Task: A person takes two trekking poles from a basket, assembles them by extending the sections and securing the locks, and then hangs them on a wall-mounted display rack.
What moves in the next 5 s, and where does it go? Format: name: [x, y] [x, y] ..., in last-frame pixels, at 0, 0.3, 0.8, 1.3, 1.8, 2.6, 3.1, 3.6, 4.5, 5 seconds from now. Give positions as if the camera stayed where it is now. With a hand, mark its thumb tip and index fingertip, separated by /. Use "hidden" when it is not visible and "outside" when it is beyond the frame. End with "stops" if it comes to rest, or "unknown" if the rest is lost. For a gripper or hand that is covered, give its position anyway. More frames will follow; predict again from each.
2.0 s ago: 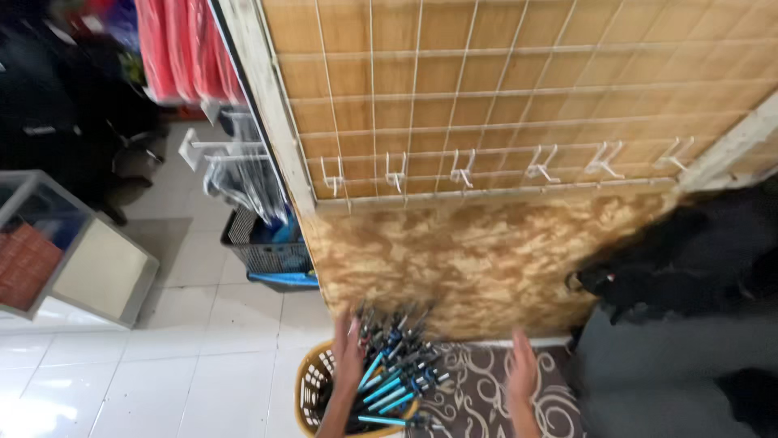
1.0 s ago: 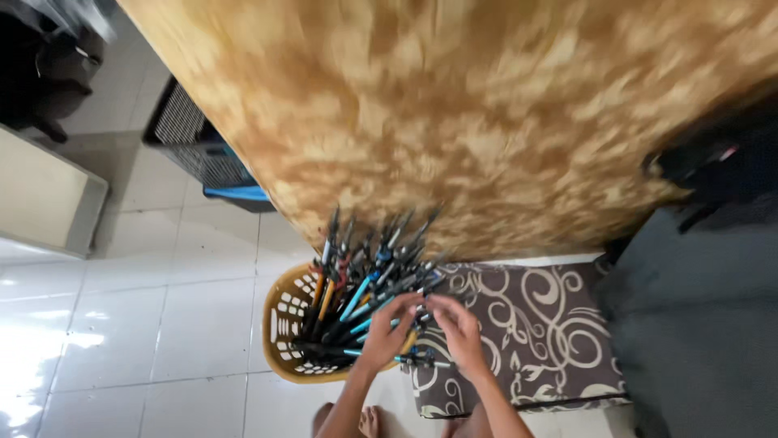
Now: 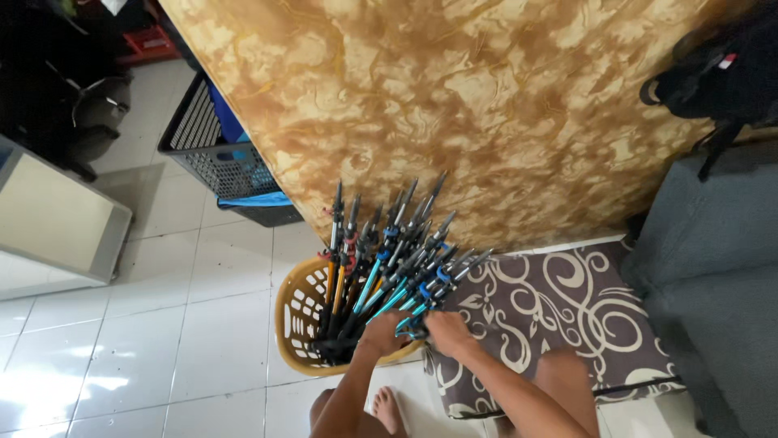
turquoise trekking pole with blue locks: [387, 336] [379, 302] [382, 282] [389, 283] [394, 278] [394, 275] [402, 282] [401, 275] [394, 284] [392, 267]
left hand: [416, 342]/[422, 319] [409, 293]/[402, 276] [412, 250]/[404, 226] [416, 249]/[378, 187] [420, 244]/[403, 198] [420, 243]/[411, 219] [419, 266]/[416, 228] [403, 239]/[416, 248] [433, 241]/[415, 223] [403, 221]/[386, 189]
right hand: [426, 339]/[430, 331] [385, 286]/[396, 281] [402, 222]/[401, 208] [401, 225]/[406, 201] [396, 214]/[410, 178] [398, 184]/[404, 179] [404, 215]/[408, 209] [400, 150]/[389, 146] [394, 195]/[399, 160] [390, 211]/[389, 203]

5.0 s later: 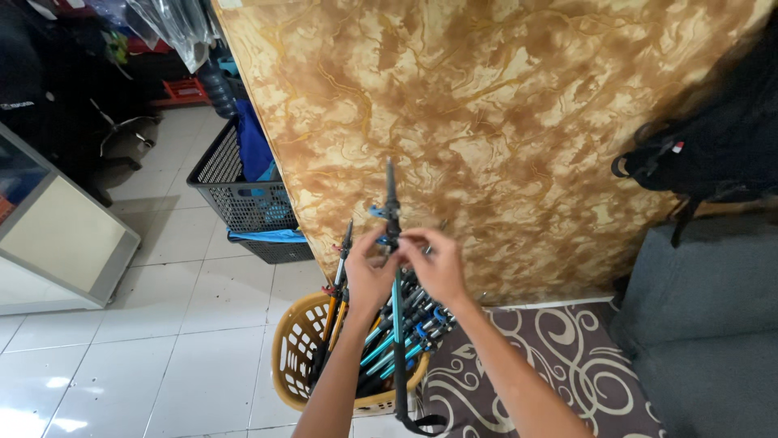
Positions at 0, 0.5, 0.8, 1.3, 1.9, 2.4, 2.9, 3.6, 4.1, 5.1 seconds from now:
left hand: [408, 258]/[394, 229] [403, 262]/[386, 233] [390, 264]/[387, 231] [394, 260]/[393, 234] [394, 257]/[392, 235] [393, 262]/[391, 238] [391, 251]/[399, 237] [383, 238]/[406, 229] [381, 232]/[399, 238] [407, 242]/[417, 266]
right hand: [397, 248]/[397, 241] [400, 252]/[395, 247] [402, 252]/[396, 250] [407, 248]/[402, 251] [407, 254]/[405, 261] [406, 256]/[409, 231] [397, 262]/[388, 280] [389, 268]/[377, 286] [396, 268]/[386, 288] [431, 236]/[419, 239]

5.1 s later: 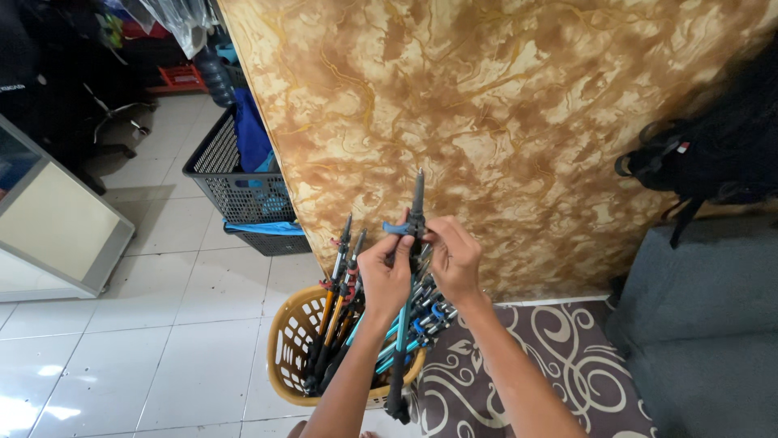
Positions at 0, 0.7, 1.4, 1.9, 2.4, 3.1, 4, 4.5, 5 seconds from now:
turquoise trekking pole with blue locks: [404, 310] [404, 315] [401, 311] [402, 313] [400, 310] [399, 309] [399, 315] [386, 276] [357, 271]
left hand: [412, 238]/[421, 263] [409, 246]/[419, 259] [411, 242]/[417, 247] [410, 243]/[415, 246] [398, 240]/[398, 226] [375, 206]/[413, 232] [352, 196]/[416, 241] [345, 196]/[330, 185] [348, 275]/[352, 272]
right hand: [436, 233]/[423, 236] [428, 238]/[420, 241] [428, 233]/[420, 234] [427, 235]/[419, 241] [407, 236]/[404, 225] [403, 266]/[375, 267] [405, 272]/[379, 280] [368, 277]/[367, 279] [381, 281]/[370, 276]

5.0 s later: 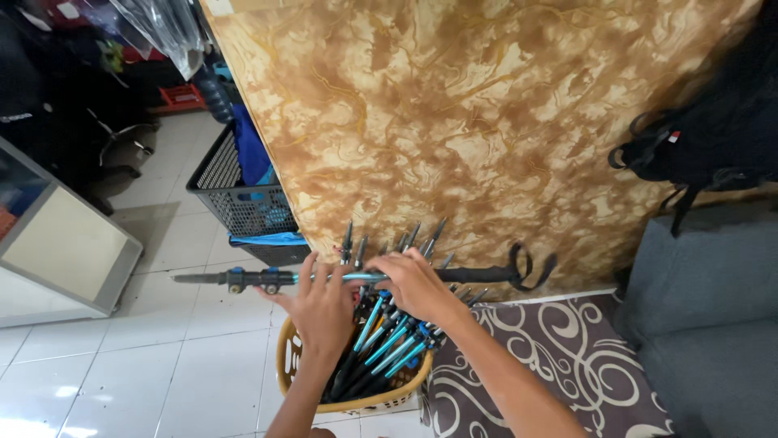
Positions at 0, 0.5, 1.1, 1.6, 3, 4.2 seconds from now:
turquoise trekking pole with blue locks: [355, 277] [393, 279] [396, 315] [395, 318] [451, 132] [425, 175]
left hand: [346, 282]/[350, 279] [388, 297]/[397, 278] [411, 318]/[403, 295] [407, 320]/[401, 301] [455, 80]/[433, 49] [404, 236]/[399, 226]
right hand: [379, 286]/[368, 282] [401, 273]/[383, 273] [440, 215]/[434, 224] [437, 203]/[449, 191] outside [426, 222]/[420, 217]

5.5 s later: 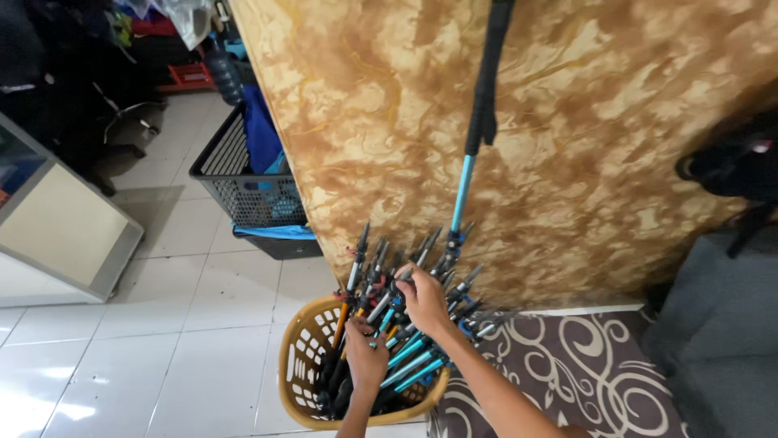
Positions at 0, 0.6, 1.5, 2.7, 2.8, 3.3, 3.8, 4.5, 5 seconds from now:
black and silver trekking pole: [374, 316] [386, 313] [395, 301] [429, 249] [428, 227] [418, 269] [427, 265] [428, 259] [431, 246]
left hand: [385, 333]/[368, 321] [368, 353]/[376, 309] [367, 329]/[390, 289] [451, 236]/[455, 213] [453, 207]/[455, 179] [468, 198]/[480, 189] [464, 247]/[462, 222] [458, 230]/[450, 210] [485, 190]/[477, 171]
right hand: [396, 280]/[395, 283] [450, 264]/[438, 271] [515, 196]/[519, 175] [572, 129]/[514, 122] [469, 225]/[441, 202] [388, 305]/[379, 286] [417, 279]/[413, 250] [432, 250]/[428, 225] [444, 232]/[438, 213]

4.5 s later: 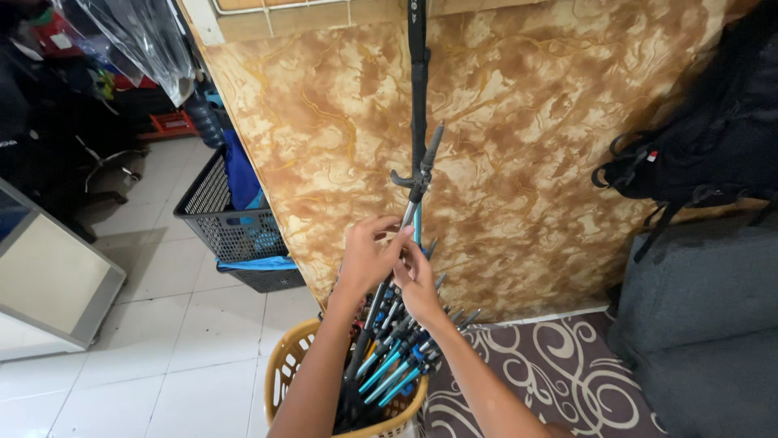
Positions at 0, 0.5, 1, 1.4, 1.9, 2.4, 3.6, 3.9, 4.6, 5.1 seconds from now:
black and silver trekking pole: [390, 268] [391, 256] [401, 243] [400, 261] [401, 264] [392, 262] [381, 267] [376, 268] [380, 270] [386, 274]
left hand: [412, 240]/[405, 225] [427, 204]/[421, 190] [431, 201]/[427, 181] [412, 214]/[407, 197] [402, 236]/[406, 219] [401, 235]/[406, 215] [395, 215]/[400, 210] [396, 216]/[403, 214] [382, 217]/[389, 210] [393, 219]/[397, 210]
right hand: [394, 261]/[390, 240] [402, 244]/[397, 228] [422, 221]/[424, 198] [410, 242]/[410, 219] [418, 222]/[409, 202] [414, 222]/[411, 202] [409, 214]/[402, 214] [408, 214]/[403, 215] [397, 218]/[392, 224] [405, 215]/[399, 221]

